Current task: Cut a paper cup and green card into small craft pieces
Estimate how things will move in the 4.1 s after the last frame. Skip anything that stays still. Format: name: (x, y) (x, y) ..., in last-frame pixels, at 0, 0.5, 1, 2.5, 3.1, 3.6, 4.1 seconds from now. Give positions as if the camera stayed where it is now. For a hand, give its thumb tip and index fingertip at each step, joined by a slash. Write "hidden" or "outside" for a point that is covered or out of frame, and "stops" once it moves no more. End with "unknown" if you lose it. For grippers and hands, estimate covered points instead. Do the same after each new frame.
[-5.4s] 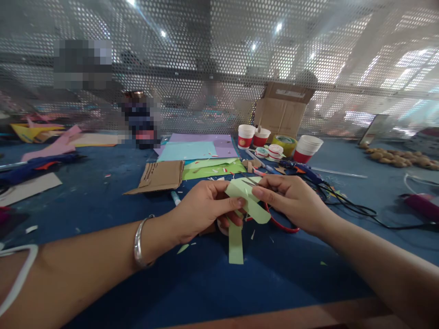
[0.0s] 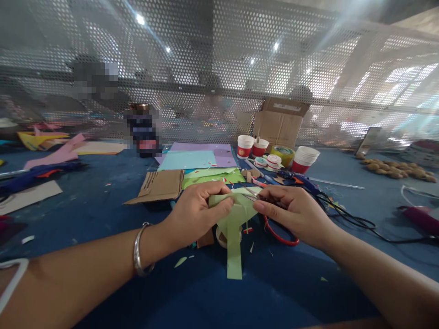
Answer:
light green card sheet: (239, 210) (238, 210) (236, 206) (232, 210) (239, 207) (242, 200) (242, 200)
green card strip with rounded end: (232, 198) (230, 200) (259, 272) (243, 280) stops
small dark-handled scissors: (259, 196) (262, 189) (263, 188) (254, 196) (252, 202) stops
left hand: (234, 199)/(232, 207) (233, 200)/(232, 212) (257, 274)/(245, 287) (236, 190)/(233, 193) (248, 205)/(240, 204) (248, 205)/(242, 207) (246, 206)/(241, 210)
right hand: (252, 205)/(262, 214) (256, 194)/(264, 210) (256, 191)/(267, 203) (248, 199)/(255, 209) (246, 208)/(258, 219) (245, 207)/(253, 221) (247, 204)/(259, 222)

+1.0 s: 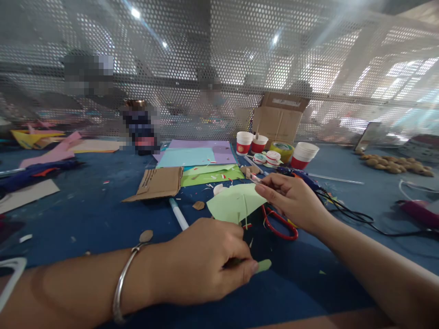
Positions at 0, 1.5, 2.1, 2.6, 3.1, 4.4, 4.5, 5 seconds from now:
green card strip with rounded end: (258, 267) (242, 275) stops
green card strip with pointed end: hidden hidden (254, 219) (255, 218) (255, 222) (247, 204) (249, 206) (253, 218)
small dark-handled scissors: (262, 184) (253, 191) (251, 198) (249, 199) (249, 199) (252, 193) (251, 194) (248, 200)
left hand: (256, 269)/(244, 281) (235, 185)/(231, 189) (247, 201)/(239, 200) (247, 200)/(241, 203) (245, 201)/(240, 206) (241, 194)/(233, 192) (244, 196)/(234, 195) (250, 201)/(236, 204)
right hand: (255, 186)/(266, 198) (247, 194)/(254, 205) (245, 204)/(257, 215) (244, 203)/(252, 216) (246, 200)/(258, 218) (245, 199)/(255, 211) (245, 198)/(256, 212) (242, 205)/(253, 218)

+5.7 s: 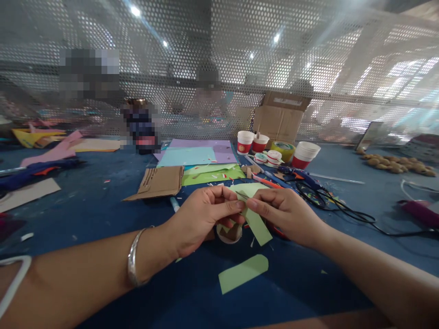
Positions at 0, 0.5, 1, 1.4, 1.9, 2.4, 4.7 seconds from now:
light green card sheet: (244, 195) (241, 200) (245, 199) (248, 196) (246, 196) (255, 177) (213, 167)
green card strip with pointed end: (256, 223) (249, 209) (255, 231) (256, 256) stops
small dark-handled scissors: (250, 201) (262, 188) (269, 182) (279, 178) (267, 191) (289, 170) (273, 197)
left hand: (248, 202)/(236, 206) (239, 189)/(233, 198) (243, 217)/(243, 219) (241, 232)/(245, 206) (238, 228)/(241, 204) (239, 230)/(243, 192) (205, 172)/(196, 149)
right hand: (246, 200)/(261, 218) (254, 189)/(262, 204) (259, 187)/(275, 194) (267, 182)/(280, 191) (255, 209)/(264, 197) (281, 175)/(286, 178) (269, 201)/(275, 200)

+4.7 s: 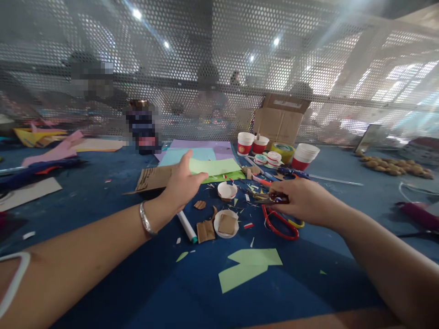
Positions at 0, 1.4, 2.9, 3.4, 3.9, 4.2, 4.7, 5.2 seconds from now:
small dark-handled scissors: (273, 197) (283, 193) hidden hidden (293, 203) stops
left hand: (206, 172)/(198, 150) (227, 202)/(228, 199) (232, 247)/(235, 214) (242, 243)/(232, 223) (234, 285)/(237, 266) (230, 285)/(236, 268) (231, 286)/(238, 276) (236, 284)/(235, 278)
right hand: (269, 202)/(275, 201) (278, 200)/(291, 203) (264, 208)/(269, 210) (264, 249)/(266, 243) (272, 253)/(273, 254) (270, 252)/(273, 253) (269, 253)/(269, 251) (268, 251)/(269, 248)

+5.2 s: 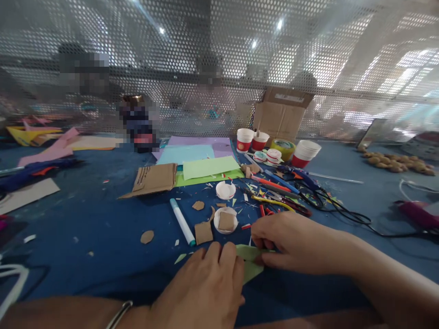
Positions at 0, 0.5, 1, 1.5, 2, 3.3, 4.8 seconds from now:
green card strip with rounded end: (250, 270) (247, 272) (247, 269) (238, 253) (236, 225) (244, 262) (258, 271)
green card strip with pointed end: (254, 253) (251, 252) (252, 248) (250, 244) (256, 239) (258, 245) (251, 238)
left hand: (233, 289)/(232, 283) (218, 278)/(231, 285) (224, 287)/(231, 277) (224, 280)/(232, 293) (239, 252)/(245, 268) (237, 273)/(249, 247) (247, 272)/(262, 256)
right hand: (265, 256)/(266, 254) (265, 257)/(265, 251) (267, 251)/(268, 250) (268, 252)/(266, 251) (242, 237)/(243, 233) (240, 236)/(247, 243) (275, 182)/(276, 185)

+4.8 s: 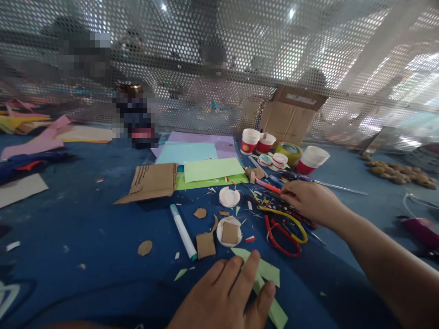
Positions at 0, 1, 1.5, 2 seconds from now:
green card strip with rounded end: (270, 302) (280, 300) (279, 296) (279, 296)
orange-red pen: (275, 189) (280, 190) (281, 190) (279, 225)
left hand: (257, 302)/(273, 283) outside/(297, 297) (254, 267)/(273, 256) (251, 237)/(257, 221)
right hand: (284, 193)/(283, 196) (289, 194)/(293, 198) (287, 193)/(289, 195) (285, 228)/(282, 228)

